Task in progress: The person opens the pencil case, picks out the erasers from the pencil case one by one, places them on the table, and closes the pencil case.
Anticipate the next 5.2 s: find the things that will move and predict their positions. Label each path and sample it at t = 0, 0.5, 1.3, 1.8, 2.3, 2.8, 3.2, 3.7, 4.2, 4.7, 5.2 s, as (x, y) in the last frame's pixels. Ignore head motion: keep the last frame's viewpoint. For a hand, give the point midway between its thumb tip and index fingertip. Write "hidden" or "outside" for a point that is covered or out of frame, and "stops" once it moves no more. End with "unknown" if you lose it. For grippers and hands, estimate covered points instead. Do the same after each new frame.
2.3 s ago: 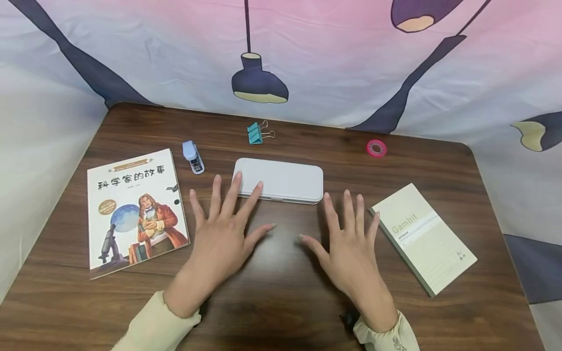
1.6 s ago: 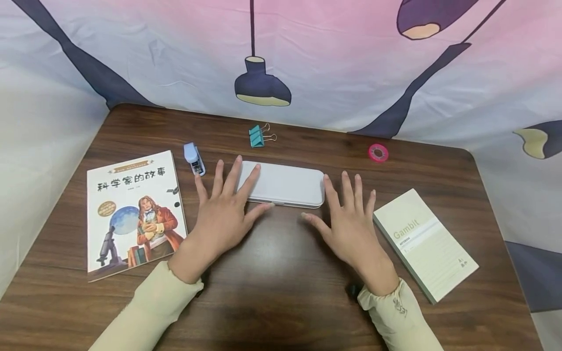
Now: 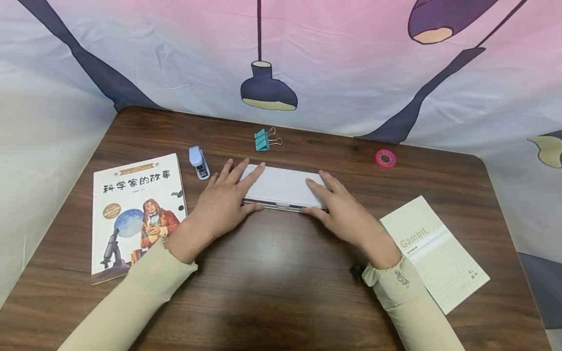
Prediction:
white pencil case: (284, 188) (284, 188) (284, 186) (284, 182) (285, 178) (285, 176) stops
left hand: (257, 184) (247, 181) (236, 177) (241, 181) (243, 183) (245, 183) stops
right hand: (299, 194) (302, 189) (306, 174) (311, 157) (314, 149) (311, 143) (312, 140) stops

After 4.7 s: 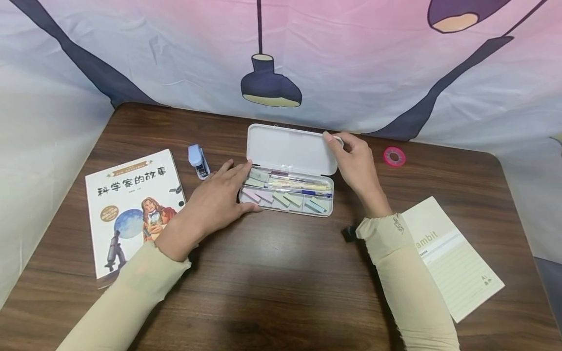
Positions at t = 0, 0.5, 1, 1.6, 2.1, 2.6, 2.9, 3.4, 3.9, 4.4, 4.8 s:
right hand: (318, 137) (318, 137) (317, 136) (327, 135) (330, 179) (322, 195) (320, 198) (321, 199) (322, 204) stops

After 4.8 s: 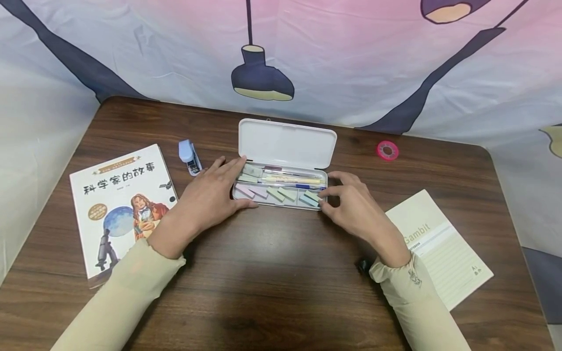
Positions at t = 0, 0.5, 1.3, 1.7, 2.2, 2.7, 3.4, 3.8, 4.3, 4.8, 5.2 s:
pale green eraser: (312, 196) (312, 195) (314, 195) (333, 189) (349, 186) (349, 190) stops
right hand: (315, 201) (315, 202) (317, 200) (334, 196) (351, 192) (350, 196) (349, 198) (349, 196) (349, 196) (324, 194) (308, 198)

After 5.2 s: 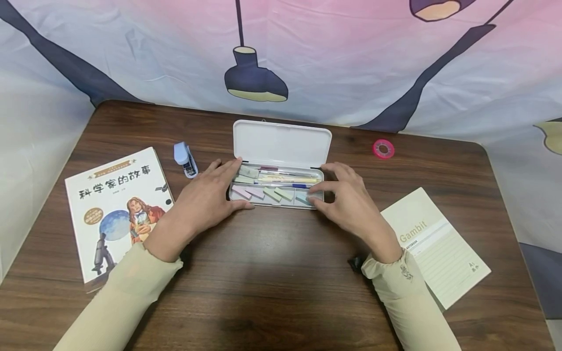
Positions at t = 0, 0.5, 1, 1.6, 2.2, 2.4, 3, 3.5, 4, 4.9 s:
light blue eraser: (304, 198) (304, 198) (303, 196) (308, 195) (351, 186) (360, 188) (365, 191) (366, 194) stops
right hand: (304, 198) (299, 201) (297, 200) (306, 196) (347, 189) (355, 191) (360, 194) (360, 195) (360, 197) (330, 194)

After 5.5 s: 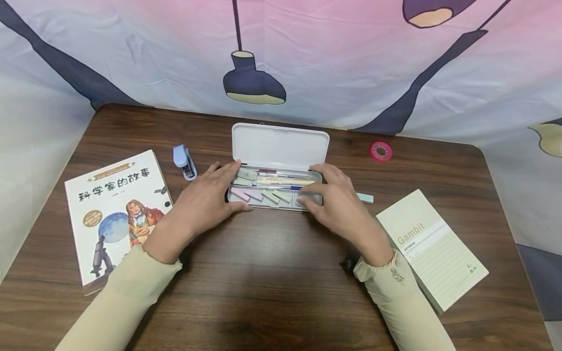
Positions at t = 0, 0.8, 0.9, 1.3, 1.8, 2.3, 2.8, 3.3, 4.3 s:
pale green eraser: (282, 196) (282, 196) (282, 196) (282, 195) (284, 194) (308, 195) (333, 201) (343, 203) (342, 208)
right hand: (294, 199) (281, 201) (281, 201) (279, 200) (281, 198) (307, 200) (332, 204) (342, 205) (343, 211)

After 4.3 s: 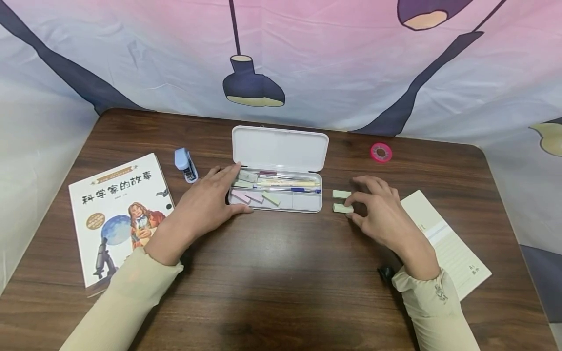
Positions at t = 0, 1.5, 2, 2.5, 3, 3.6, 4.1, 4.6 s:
pale green eraser: (271, 198) (271, 198) (271, 198) (270, 197) (270, 197) (294, 198) (330, 201) (363, 205)
right hand: (343, 212) (282, 201) (269, 201) (267, 201) (268, 202) (292, 203) (330, 206) (362, 211)

